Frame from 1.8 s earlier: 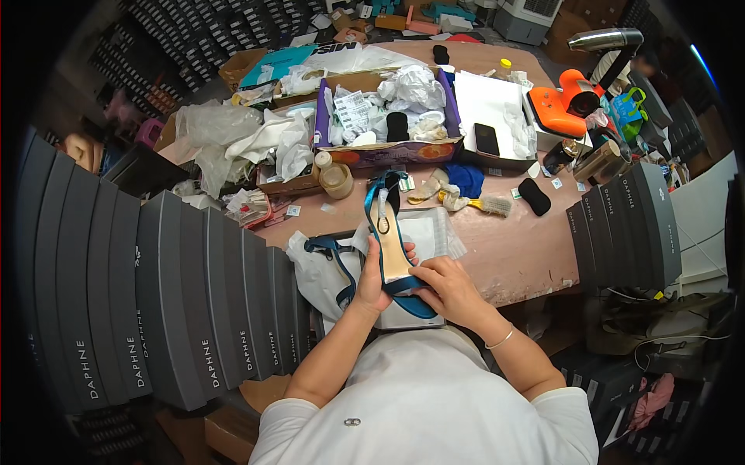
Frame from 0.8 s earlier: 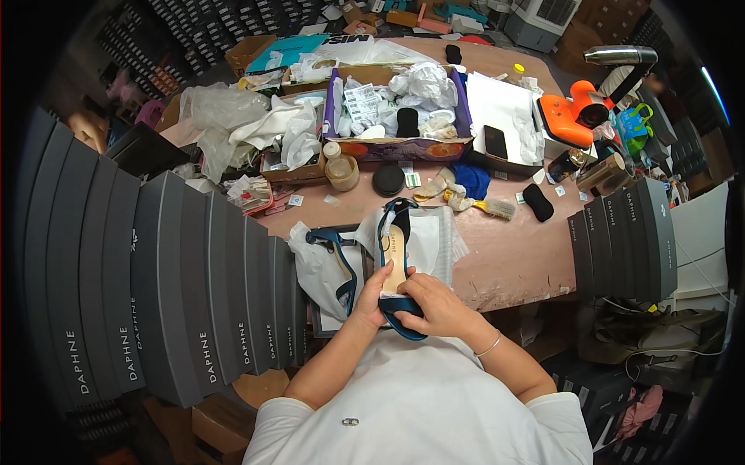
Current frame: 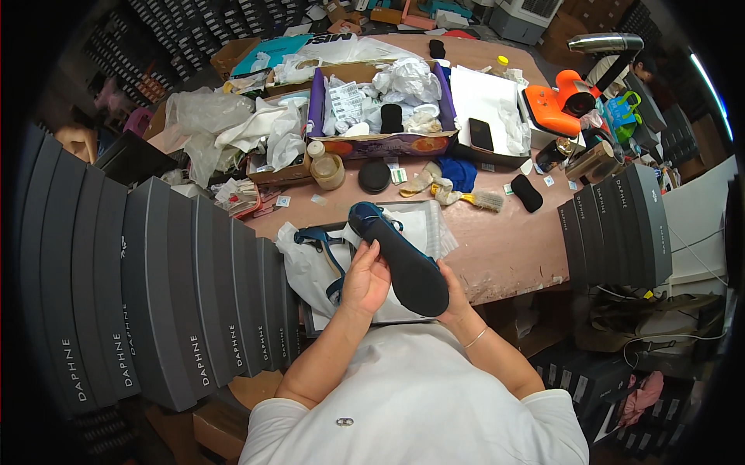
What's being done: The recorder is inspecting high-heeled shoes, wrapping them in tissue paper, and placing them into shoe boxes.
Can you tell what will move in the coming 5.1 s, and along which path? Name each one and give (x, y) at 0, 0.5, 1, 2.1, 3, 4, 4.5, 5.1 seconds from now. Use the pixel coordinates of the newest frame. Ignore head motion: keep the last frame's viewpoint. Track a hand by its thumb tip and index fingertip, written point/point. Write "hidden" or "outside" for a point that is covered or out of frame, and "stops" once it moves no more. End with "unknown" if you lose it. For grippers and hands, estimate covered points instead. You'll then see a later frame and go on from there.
teal high-heeled sandal: (399, 258) (390, 271) (406, 271) (412, 270) (414, 287) (411, 285) (423, 276) (406, 248)
off-white cleaning cloth: (443, 194) (443, 194) (443, 194) (410, 248) (419, 283) (411, 260) (472, 208) (481, 205)
left hand: (376, 241)/(378, 226) (371, 242)/(383, 248) (402, 254)/(411, 253) (384, 243)/(409, 237) (387, 264)/(412, 258) (376, 260)/(410, 253) (408, 265)/(427, 259) (429, 269)/(423, 252)
right hand: (440, 260)/(411, 264) (422, 283)/(408, 294) (431, 269)/(419, 275) (413, 256)/(412, 245) (426, 289)/(419, 281) (420, 276)/(414, 267) (489, 192)/(489, 188) (442, 280)/(431, 250)

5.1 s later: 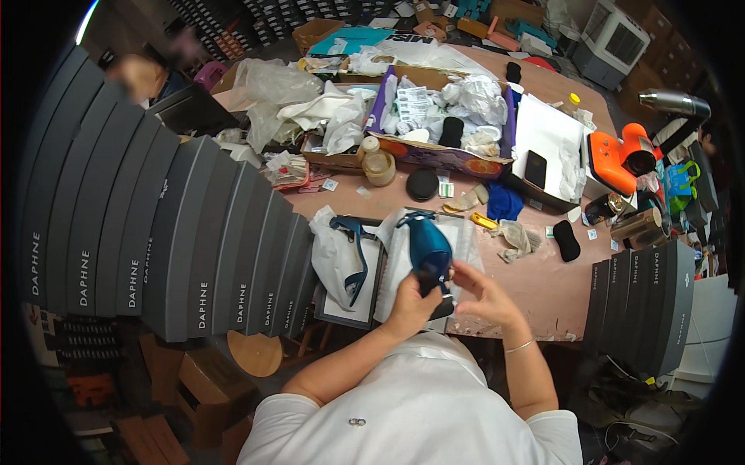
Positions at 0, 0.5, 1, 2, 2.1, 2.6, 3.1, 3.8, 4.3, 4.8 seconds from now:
teal high-heeled sandal: (430, 262) (434, 293) (422, 305) (369, 311) (364, 303) (478, 305) (466, 287) (459, 303) (492, 338) (391, 316)
teal high-heeled sandal: (357, 255) (360, 252) (377, 292) (360, 247) stops
white tissue shoe bag: (402, 258) (402, 258) (402, 258) (402, 258) (402, 258) (402, 258) (402, 258) (436, 276) (441, 206) (344, 276)
left hand: (445, 288)/(445, 271) (368, 250)/(362, 243) (368, 268)/(393, 279) (368, 275)/(391, 282) (359, 274)/(377, 277) (436, 266)/(436, 231) (464, 309)/(465, 279) (408, 232)/(419, 250) (419, 236)/(415, 232) (344, 296)/(335, 278)
right hand: (454, 303)/(453, 271) (433, 301)/(431, 285) (440, 297)/(414, 289) (389, 326)/(373, 309) (420, 321)/(415, 300) (453, 362)/(468, 316) (442, 354)/(476, 298) (452, 367)/(453, 349) (521, 404)/(502, 392) (429, 339)/(414, 336)

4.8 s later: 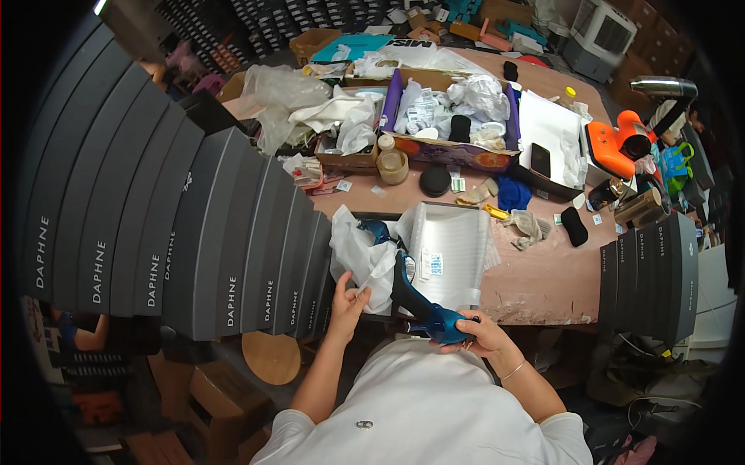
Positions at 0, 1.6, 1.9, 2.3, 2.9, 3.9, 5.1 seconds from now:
teal high-heeled sandal: (419, 302) (527, 296) (541, 282) (531, 254) stops
teal high-heeled sandal: (376, 235) (376, 235) (377, 246) (426, 297) (470, 277) (463, 276) (439, 250)
white tissue shoe bag: (370, 267) (524, 293) (542, 282) (533, 249) stops
white tissue shoe bag: (346, 236) (346, 236) (346, 236) (346, 236) (370, 192) (360, 233) (437, 253)
left hand: (367, 291)/(356, 275) (504, 353)/(527, 345) (388, 265)/(368, 247) (406, 320)/(410, 300) (392, 212)/(391, 208) (400, 258)/(413, 224) (401, 278)/(419, 271)
right hand: (458, 323)/(441, 323) (510, 309)/(516, 294) (521, 285)/(530, 268) (461, 279)/(440, 263) (511, 309)/(500, 291) (522, 285)/(495, 280) (409, 290)/(414, 267)

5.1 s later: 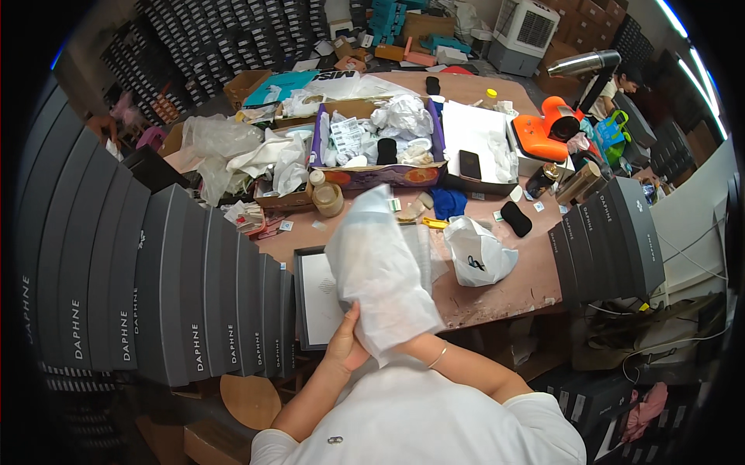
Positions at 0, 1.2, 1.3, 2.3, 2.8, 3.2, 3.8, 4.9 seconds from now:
teal high-heeled sandal: (477, 257) (477, 257) (477, 257) (477, 257) (477, 256) (495, 261) (369, 302) hidden
white tissue shoe bag: (480, 252) (480, 252) (480, 252) (480, 252) (476, 251) (495, 261) (367, 302) hidden
white tissue shoe bag: (381, 273) (383, 284) (383, 283) (407, 325) hidden hidden hidden hidden
white foam packing sheet: (421, 253) (368, 294) (365, 296) (392, 275) (411, 282) (420, 276) (420, 276) (370, 279)
left hand: (352, 302)/(369, 293) (365, 325)/(371, 333) (364, 329)/(373, 340) (386, 318)/(383, 288) (395, 302)/(393, 289) (418, 254)/(423, 250) (340, 290)/(335, 261) (385, 327)/(377, 305)
right hand: (363, 313)/(364, 291) (399, 322)/(402, 305) (398, 322)/(400, 305) (431, 319)/(429, 309) (477, 247)/(486, 223) (526, 242)/(517, 225) (403, 347)/(398, 305) (367, 288)/(363, 261)

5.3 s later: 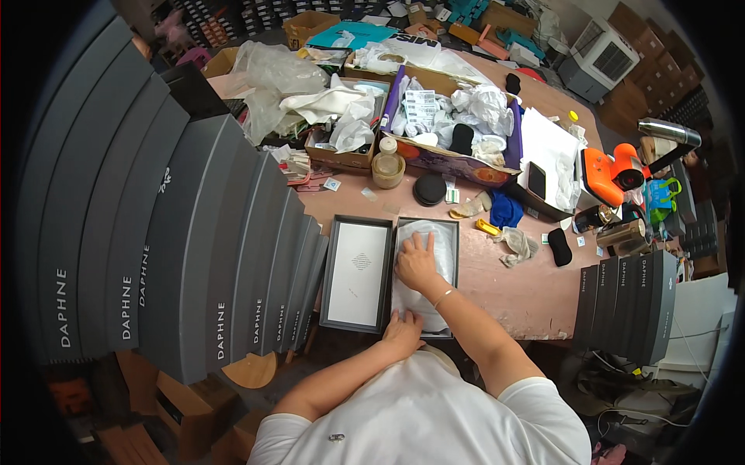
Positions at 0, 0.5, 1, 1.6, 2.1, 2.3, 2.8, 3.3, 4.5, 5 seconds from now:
grey shoe box base: (424, 278) (424, 278) (428, 286) (552, 283) (664, 302) (675, 307) stops
grey DAPHNE box lid: (357, 273) (357, 271) (439, 281) (558, 278) (678, 301) (688, 306) stops
grey shoe box base: hidden hidden hidden hidden hidden hidden hidden hidden (663, 208) (434, 283)
grey DAPHNE box lid: hidden hidden hidden hidden hidden hidden hidden hidden (661, 68) (432, 277)
left hand: (422, 342)/(415, 316) (386, 313)/(380, 304) (407, 310)/(389, 279) (505, 319)/(511, 292) (523, 365)/(529, 338) (474, 349)/(470, 317) (181, 320)/(155, 300) unknown
right hand: (400, 264)/(401, 255) (408, 312)/(400, 287) (460, 284)/(463, 283) (578, 323)/(590, 283) (690, 299)/(690, 293) (701, 296)/(706, 288) (280, 333)/(274, 278) (174, 320)/(101, 245) unknown

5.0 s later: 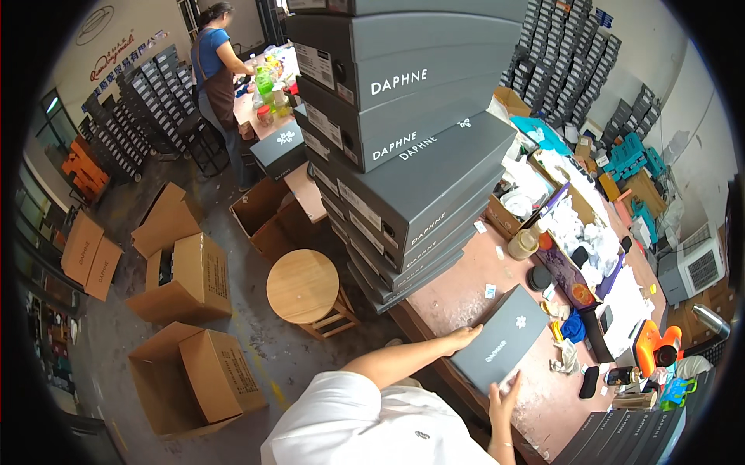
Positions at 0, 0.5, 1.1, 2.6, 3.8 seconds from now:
grey DAPHNE box lid: (501, 338) (529, 321) (485, 288) (496, 282) (496, 282)
white foam packing sheet: hidden hidden (508, 336) (475, 294) (475, 294)
small white paper tags: hidden hidden hidden (483, 319) (478, 337)
shoe wrapped in white tissue: hidden hidden hidden (508, 326) (554, 368)
left hand: (483, 329)/(486, 340) (495, 326)/(490, 320) (446, 291)/(458, 267) (483, 308)/(488, 311) (479, 331)/(483, 325)
right hand: (491, 385)/(516, 372) (543, 371)/(532, 363) (496, 368)/(507, 356) (486, 348)/(493, 346) (530, 359)/(545, 351)

